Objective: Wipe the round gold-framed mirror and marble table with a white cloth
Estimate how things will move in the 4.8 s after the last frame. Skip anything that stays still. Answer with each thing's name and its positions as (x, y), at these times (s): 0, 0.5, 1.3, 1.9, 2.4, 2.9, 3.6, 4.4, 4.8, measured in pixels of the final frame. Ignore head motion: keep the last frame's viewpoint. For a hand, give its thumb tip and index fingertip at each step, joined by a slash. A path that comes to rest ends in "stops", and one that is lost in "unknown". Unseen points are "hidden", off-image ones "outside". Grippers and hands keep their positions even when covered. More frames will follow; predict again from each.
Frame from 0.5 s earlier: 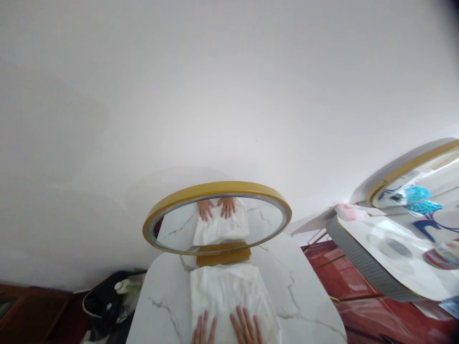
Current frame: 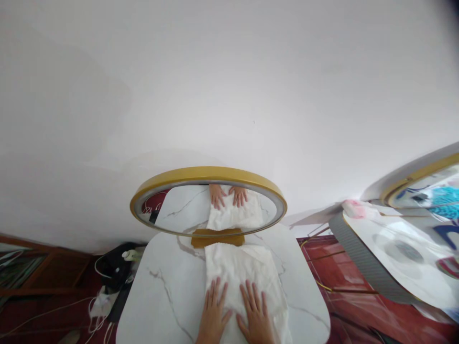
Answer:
white cloth: (244, 291) (223, 292) (211, 290) (243, 296) (176, 304) (173, 298) (176, 257) (172, 303) (171, 308)
left hand: (226, 312)/(227, 286) (202, 315)/(213, 295) (191, 320)/(196, 293) (222, 337)/(223, 302) outside/(158, 316) (151, 325)/(154, 304) (160, 269)/(164, 254) (147, 330)/(155, 307) (148, 323)/(153, 302)
right hand: (240, 315)/(241, 290) (213, 319)/(217, 288) (205, 324)/(204, 296) (229, 338)/(231, 304) outside/(167, 311) (159, 343)/(161, 306) (168, 276)/(170, 254) (157, 343)/(162, 306) (156, 343)/(164, 303)

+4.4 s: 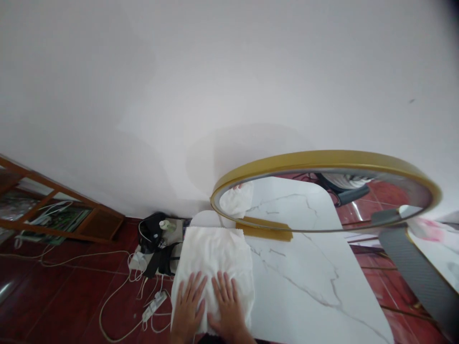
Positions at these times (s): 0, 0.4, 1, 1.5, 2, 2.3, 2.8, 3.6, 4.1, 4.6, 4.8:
white cloth: (214, 277) (217, 282) (243, 284) (284, 290) (321, 301) (338, 305) (338, 292) (332, 261) (333, 297) (305, 294) (274, 287)
left hand: (200, 298)/(207, 279) (201, 292)/(206, 275) (230, 283)/(233, 266) (271, 288)/(273, 272) (309, 304)/(309, 283) (329, 317)/(328, 293) (329, 297)/(329, 277) (320, 259)/(321, 244) (324, 302)/(326, 281) (292, 304)/(297, 286) (262, 295)/(267, 278)
right hand: (211, 313)/(214, 280) (212, 312)/(218, 279) (242, 296)/(248, 272) (283, 303)/(289, 279) (316, 314)/(323, 290) (331, 321)/(337, 296) (333, 301)/(337, 278) (325, 262)/(332, 246) (325, 308)/(335, 287) (295, 307)/(306, 286) (268, 297)/(277, 277)

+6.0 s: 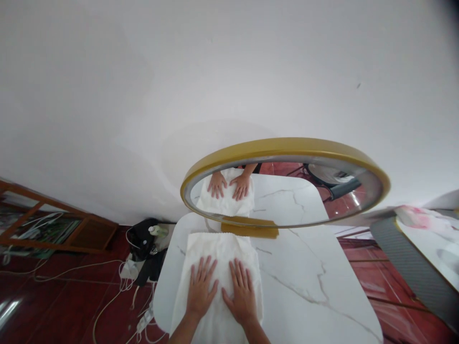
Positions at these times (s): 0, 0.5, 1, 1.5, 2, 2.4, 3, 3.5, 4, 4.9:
white cloth: (219, 284) (261, 288) (284, 293) (247, 287) (214, 280) (207, 280) (238, 284) (271, 291) (275, 296) (211, 296)
left hand: (213, 279)/(216, 262) (255, 285)/(257, 267) (278, 293)/(277, 272) (240, 282)/(242, 264) (206, 274)/(211, 257) (200, 275)/(205, 257) (229, 278)/(231, 260) (263, 289)/(263, 268) (262, 293)/(266, 274) (199, 293)/(205, 274)
right hand: (225, 287)/(231, 265) (267, 293)/(273, 271) (287, 299)/(294, 276) (253, 287)/(258, 265) (220, 280)/(226, 258) (215, 280)/(220, 258) (245, 281)/(247, 260) (279, 290)/(280, 268) (280, 295)/(284, 273) (215, 299)/(221, 273)

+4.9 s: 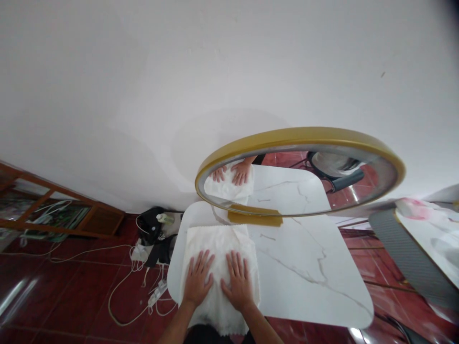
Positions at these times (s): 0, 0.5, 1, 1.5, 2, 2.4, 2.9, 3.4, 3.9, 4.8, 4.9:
white cloth: (220, 275) (207, 266) (204, 243) (205, 231) (205, 234) (206, 256) (217, 271) (234, 261) (240, 255) (267, 277) (269, 275)
left hand: (209, 273)/(214, 257) (196, 266)/(202, 250) (196, 240)/(201, 226) (198, 228)/(202, 215) unknown
right hand: (224, 278)/(228, 256) (211, 271)/(215, 249) (208, 244)/(213, 226) (209, 232)/(214, 215) (209, 235)/(214, 218) (211, 260)/(215, 240) (221, 282)/(221, 261) (237, 261)/(238, 242) (245, 251)/(246, 233) (268, 281)/(273, 262) (271, 276)/(276, 257)

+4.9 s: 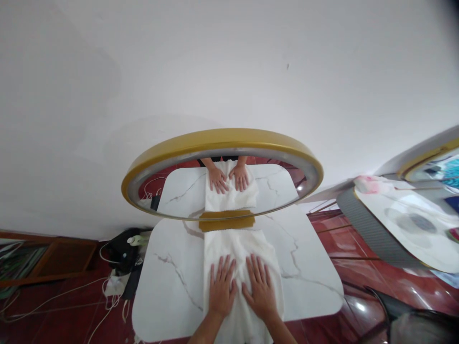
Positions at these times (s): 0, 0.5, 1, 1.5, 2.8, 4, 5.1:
white cloth: (242, 282) (248, 269) (258, 277) (275, 283) (289, 233) (271, 292) (221, 285)
left hand: (232, 280)/(235, 262) (239, 261)/(241, 245) (247, 272)/(249, 256) (263, 284)/(268, 265) (280, 230)/(280, 215) (262, 287)/(266, 270) (199, 310)/(207, 273)
right hand: (246, 282)/(248, 260) (250, 262)/(254, 243) (261, 275)/(264, 255) (279, 289)/(282, 266) (291, 228)/(294, 213) (274, 291)/(281, 271) (240, 300)/(234, 265)

